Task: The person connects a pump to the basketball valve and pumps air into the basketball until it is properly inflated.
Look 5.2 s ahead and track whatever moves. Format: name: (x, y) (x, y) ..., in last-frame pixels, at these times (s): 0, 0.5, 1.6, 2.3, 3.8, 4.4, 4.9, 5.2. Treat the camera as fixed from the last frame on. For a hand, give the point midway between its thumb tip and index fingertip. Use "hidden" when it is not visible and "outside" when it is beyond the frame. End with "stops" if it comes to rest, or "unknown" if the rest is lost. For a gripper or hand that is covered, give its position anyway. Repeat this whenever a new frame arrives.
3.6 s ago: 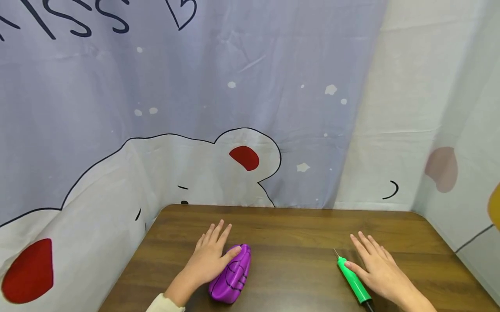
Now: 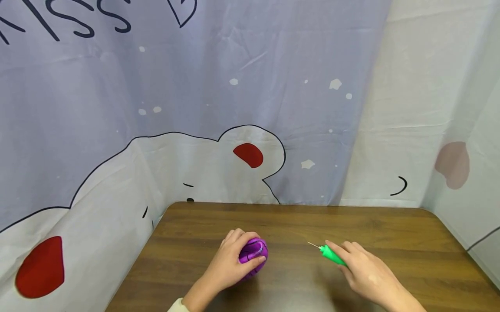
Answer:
green hand pump with black handle: (342, 260) (335, 258) (321, 253) (315, 247) (308, 245) stops
left hand: (260, 246) (259, 245) (262, 249) (264, 250) (267, 252) stops
right hand: (328, 252) (322, 250) (302, 247) (299, 244) (299, 244) (293, 243) stops

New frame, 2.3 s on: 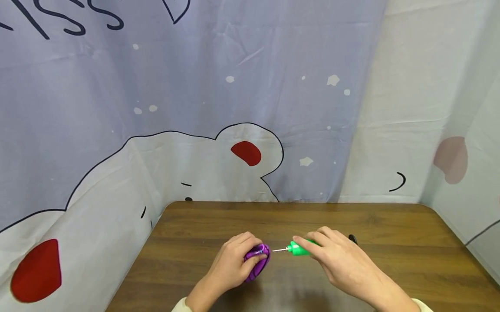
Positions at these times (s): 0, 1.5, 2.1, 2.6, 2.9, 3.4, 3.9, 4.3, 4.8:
green hand pump with black handle: (313, 247) (307, 244) stops
right hand: (298, 244) (298, 243) (292, 242) (292, 242) (290, 243) (295, 240) (296, 239) (290, 240) (288, 240)

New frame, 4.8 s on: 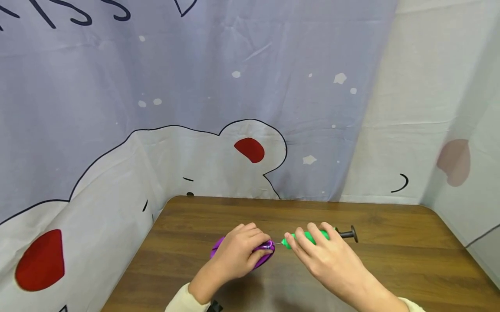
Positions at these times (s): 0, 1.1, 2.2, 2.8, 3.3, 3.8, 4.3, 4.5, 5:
small purple basketball: (243, 252) (241, 251) (258, 251) (257, 253) (239, 250) (237, 250) (236, 249) stops
green hand pump with black handle: (309, 239) (309, 245) (320, 236) (312, 235) (306, 237) (305, 243) (303, 244) (302, 243) (297, 247)
right hand: (292, 237) (295, 243) (303, 235) (293, 237) (290, 237) (292, 241) (291, 243) (291, 241) (286, 244)

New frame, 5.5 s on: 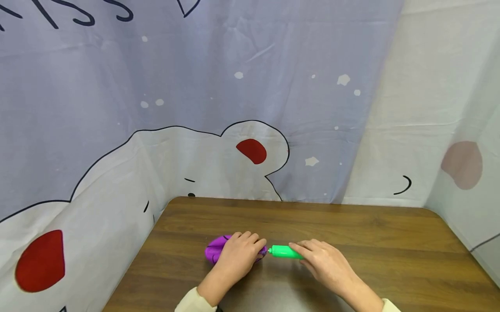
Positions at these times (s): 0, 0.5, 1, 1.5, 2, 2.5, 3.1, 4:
green hand pump with black handle: (293, 252) (289, 254) (288, 256) (286, 255) (287, 255) (286, 255) (284, 252) (280, 251)
left hand: (260, 248) (260, 249) (277, 251) (294, 252) (293, 250) (292, 250) (287, 248) (285, 249)
right hand: (290, 250) (292, 253) (293, 254) (301, 250) (309, 247) (309, 249) (328, 242) (313, 245)

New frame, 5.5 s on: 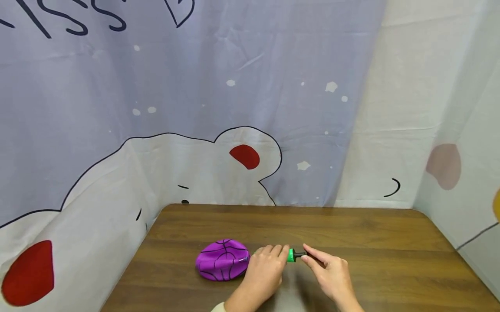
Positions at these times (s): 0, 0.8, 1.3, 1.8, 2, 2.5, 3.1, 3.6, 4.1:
right hand: (301, 249) (330, 243) (300, 249) (329, 243) (332, 243) (300, 248) (330, 244) (306, 247) (319, 246)

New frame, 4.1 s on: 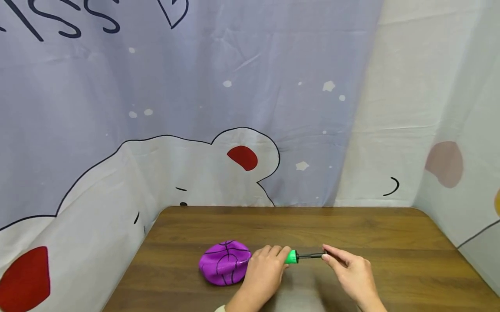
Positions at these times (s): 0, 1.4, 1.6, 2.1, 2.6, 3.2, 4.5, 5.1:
right hand: (318, 248) (335, 249) (328, 251) (305, 255) (333, 249) (299, 252) (300, 252) (325, 249)

